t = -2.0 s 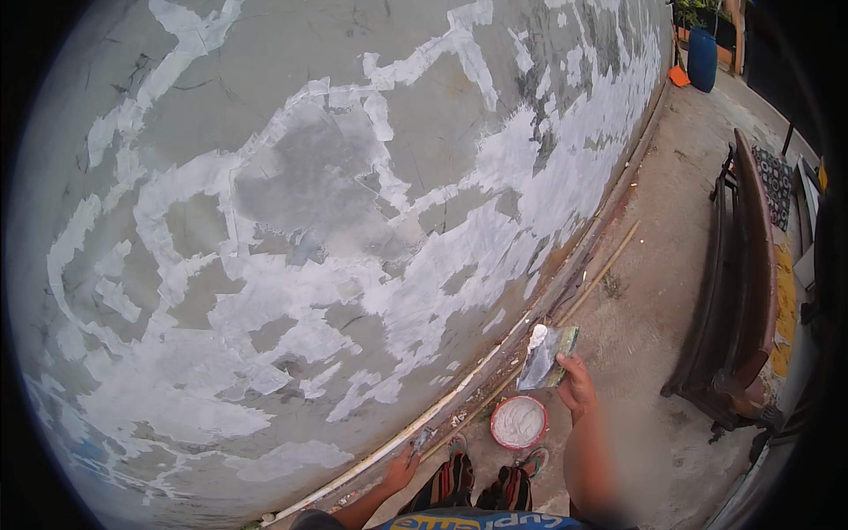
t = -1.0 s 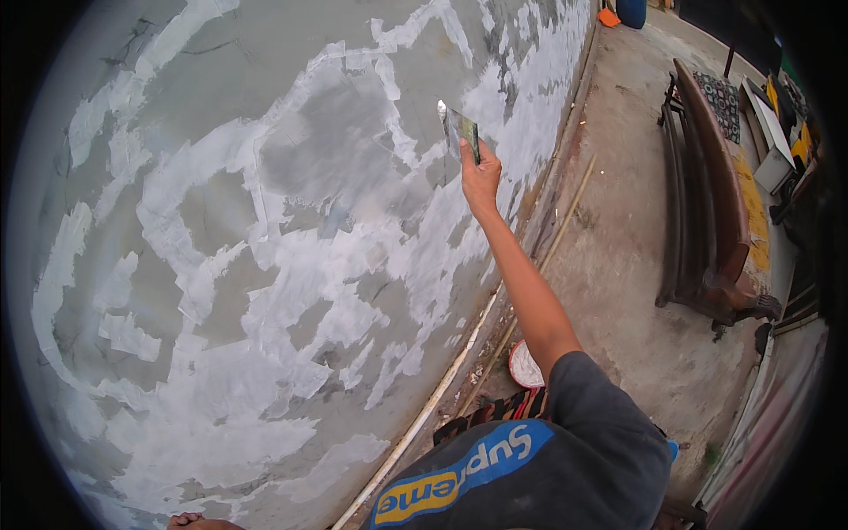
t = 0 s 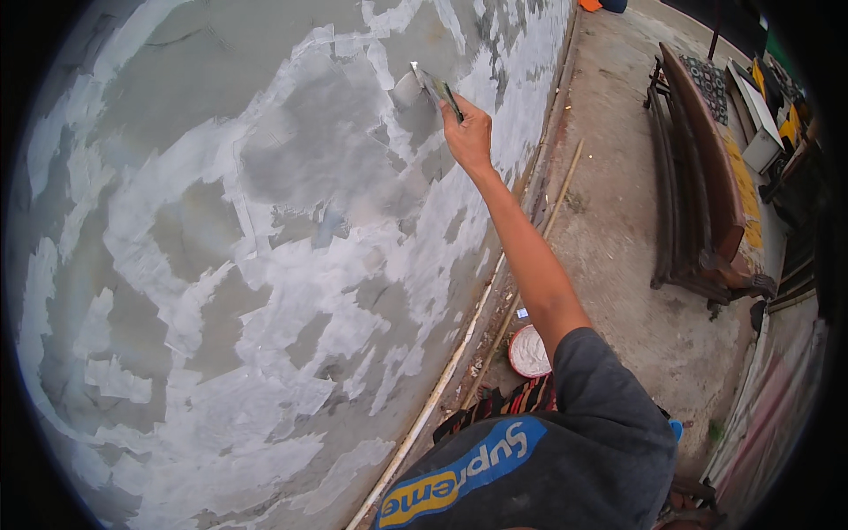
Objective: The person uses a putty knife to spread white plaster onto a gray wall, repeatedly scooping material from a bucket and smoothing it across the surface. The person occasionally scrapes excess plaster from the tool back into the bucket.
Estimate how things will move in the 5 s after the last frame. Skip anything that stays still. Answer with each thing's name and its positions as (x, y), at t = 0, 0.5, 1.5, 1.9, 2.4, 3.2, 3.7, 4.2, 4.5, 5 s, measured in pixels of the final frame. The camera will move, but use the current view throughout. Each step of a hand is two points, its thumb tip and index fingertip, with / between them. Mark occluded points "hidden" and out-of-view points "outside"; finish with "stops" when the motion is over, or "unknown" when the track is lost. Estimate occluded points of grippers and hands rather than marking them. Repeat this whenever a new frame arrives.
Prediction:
wide flat metal scraper with green edge: (435, 90) (428, 121) (432, 121) (449, 68) (401, 143) (454, 90) (424, 114) (424, 116) (445, 102) (449, 93)
right hand: (443, 100)/(442, 87) (431, 144)/(431, 114) (435, 115)/(435, 115) (452, 70)/(448, 68) (410, 163)/(405, 137) (458, 87)/(455, 84) (433, 112)/(426, 110) (432, 110)/(424, 107) (451, 98)/(441, 97) (456, 89)/(449, 86)

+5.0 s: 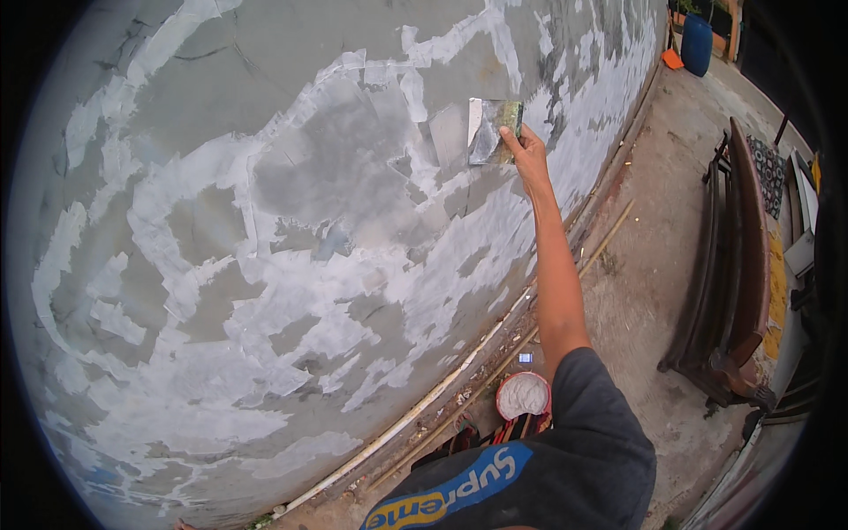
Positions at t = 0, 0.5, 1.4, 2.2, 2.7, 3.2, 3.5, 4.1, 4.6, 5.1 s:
wide flat metal scraper with green edge: (496, 131) (437, 155) (493, 131) (476, 151) (408, 131) (489, 107) (456, 102) (438, 97) (470, 95) (479, 118)
left hand: (188, 525)/(171, 521) (187, 508)/(169, 505) (186, 518)/(172, 516) (188, 516)/(172, 513) (190, 510)/(174, 506) (189, 515)/(174, 512) (194, 517)/(180, 517) (193, 515)/(183, 513) (188, 514)/(178, 514) (189, 499)/(172, 492)
right hand: (502, 129)/(498, 124) (442, 182)/(439, 155) (497, 128)/(493, 121) (476, 172)/(477, 157) (415, 168)/(408, 135) (491, 119)/(491, 110) (450, 114)/(456, 94) (442, 123)/(440, 91) (467, 107)/(473, 90) (486, 136)/(485, 113)

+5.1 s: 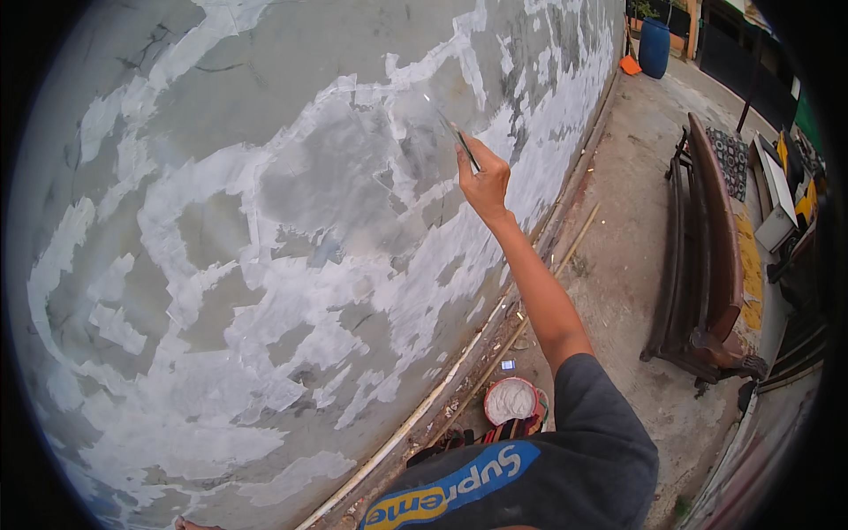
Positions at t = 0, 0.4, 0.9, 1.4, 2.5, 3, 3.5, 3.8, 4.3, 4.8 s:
wide flat metal scraper with green edge: (453, 132) (403, 162) (400, 185) (467, 134) (427, 170) (462, 151) (402, 235) (446, 149) (440, 202) (408, 155)
left hand: (192, 524)/(173, 518) outside (193, 529)/(176, 526) (188, 529)/(172, 527) outside outside/(170, 528) (187, 526)/(169, 521) outside outside/(172, 525) outside
right hand: (459, 148)/(458, 127) (419, 184)/(406, 160) (413, 214)/(402, 184) (468, 151)/(469, 139) (434, 199)/(431, 168) (464, 173)/(470, 146) (428, 246)/(405, 229) (457, 179)/(454, 146) (463, 219)/(441, 201) (431, 162)/(408, 169)

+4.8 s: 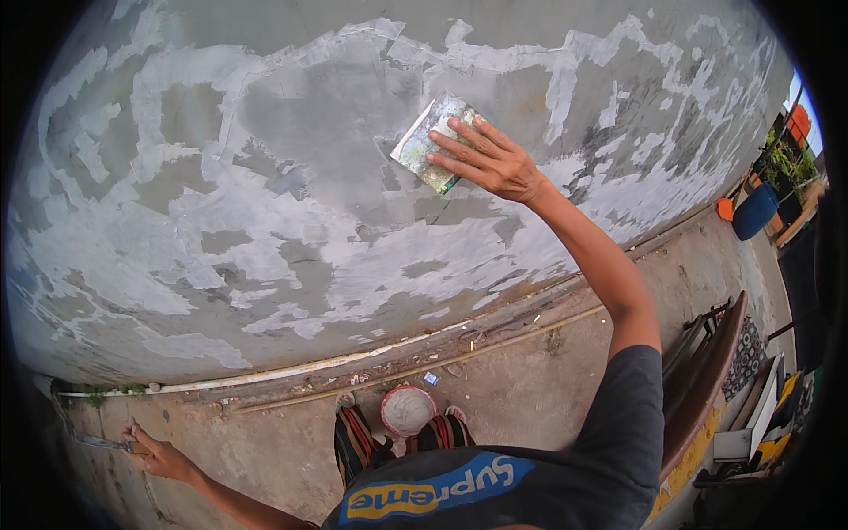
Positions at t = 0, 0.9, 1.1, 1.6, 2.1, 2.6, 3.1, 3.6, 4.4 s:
wide flat metal scraper with green edge: (439, 142) (464, 142) (491, 206) (406, 337) (344, 364) (398, 361) (438, 384) (408, 366) (415, 368)
narrow putty knife with yellow handle: (109, 444) (203, 462) (211, 462) (350, 388) (301, 389) (360, 387) (471, 329) (483, 383) (477, 381)
left hand: (129, 426)/(122, 423) (228, 454)/(227, 451) (238, 457)/(237, 454) (399, 398)/(375, 384) (330, 385)/(318, 376) (396, 388)/(362, 379) (423, 380)/(411, 372) (410, 381)/(380, 360) (421, 387)/(382, 369)
right hand: (459, 163)/(427, 155) (483, 154)/(452, 145) (510, 217)/(485, 208) (409, 354)/(409, 348) (378, 378)/(397, 368) (367, 405)/(374, 391) (473, 338)/(462, 333) (497, 391)/(488, 379) (487, 393)/(483, 378)

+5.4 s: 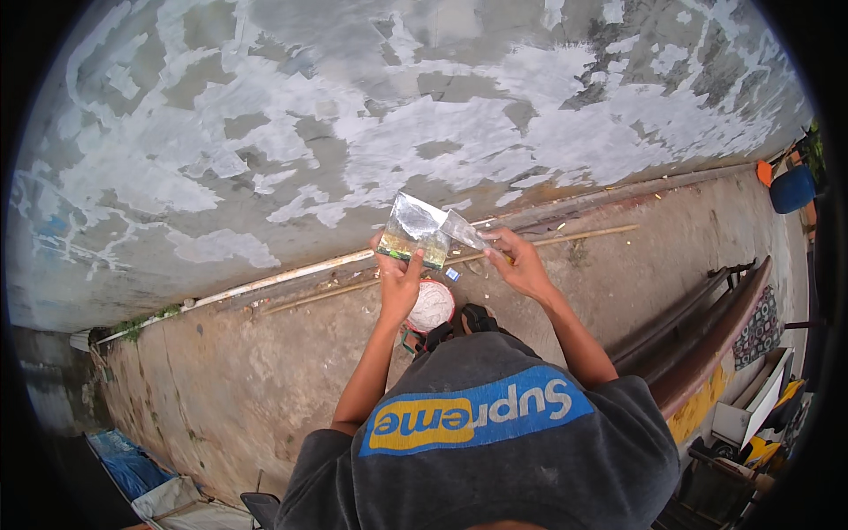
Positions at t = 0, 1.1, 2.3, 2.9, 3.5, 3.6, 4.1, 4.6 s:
wide flat metal scraper with green edge: (415, 232) (389, 233) (373, 235) (376, 237) (385, 255) (366, 258) (376, 250) (375, 235)
narrow putty knife with yellow handle: (477, 240) (465, 249) (448, 245) (453, 236) (442, 212) (458, 223) (450, 254) (445, 265)
left hand: (417, 247)/(388, 227) (389, 247)/(365, 228) (371, 249)/(353, 233) (377, 249)/(357, 234) (378, 264)/(377, 269) (363, 269)/(359, 274) (361, 270)/(362, 249) (378, 250)/(350, 233)
right hand: (485, 252)/(482, 237) (476, 258)/(479, 246) (457, 254)/(460, 240) (464, 243)/(466, 227) (451, 215)/(443, 207) (466, 230)/(463, 220) (462, 265)/(459, 252) (460, 280)/(457, 262)

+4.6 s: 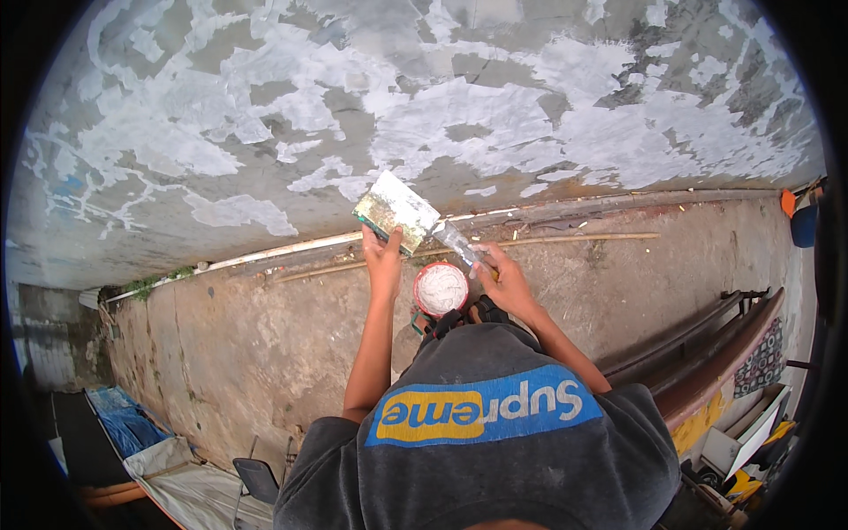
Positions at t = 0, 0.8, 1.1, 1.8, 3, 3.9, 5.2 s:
wide flat metal scraper with green edge: (396, 212) (419, 223) (402, 218) (402, 217) (419, 227) (392, 211) (385, 212)
narrow putty knife with yellow handle: (464, 249) (466, 229) (475, 226) (470, 225) (449, 201) (465, 235) (467, 221)
left hand: (397, 227)/(371, 207) (425, 242)/(406, 215) (407, 235)/(383, 210) (409, 233)/(382, 210) (420, 240)/(397, 211) (398, 229)/(371, 210) (397, 231)/(370, 215)
right hand: (477, 266)/(477, 248) (475, 245)/(473, 228) (484, 240)/(481, 223) (482, 239)/(479, 222) (462, 221)/(457, 203) (475, 246)/(469, 230) (479, 234)/(478, 215)

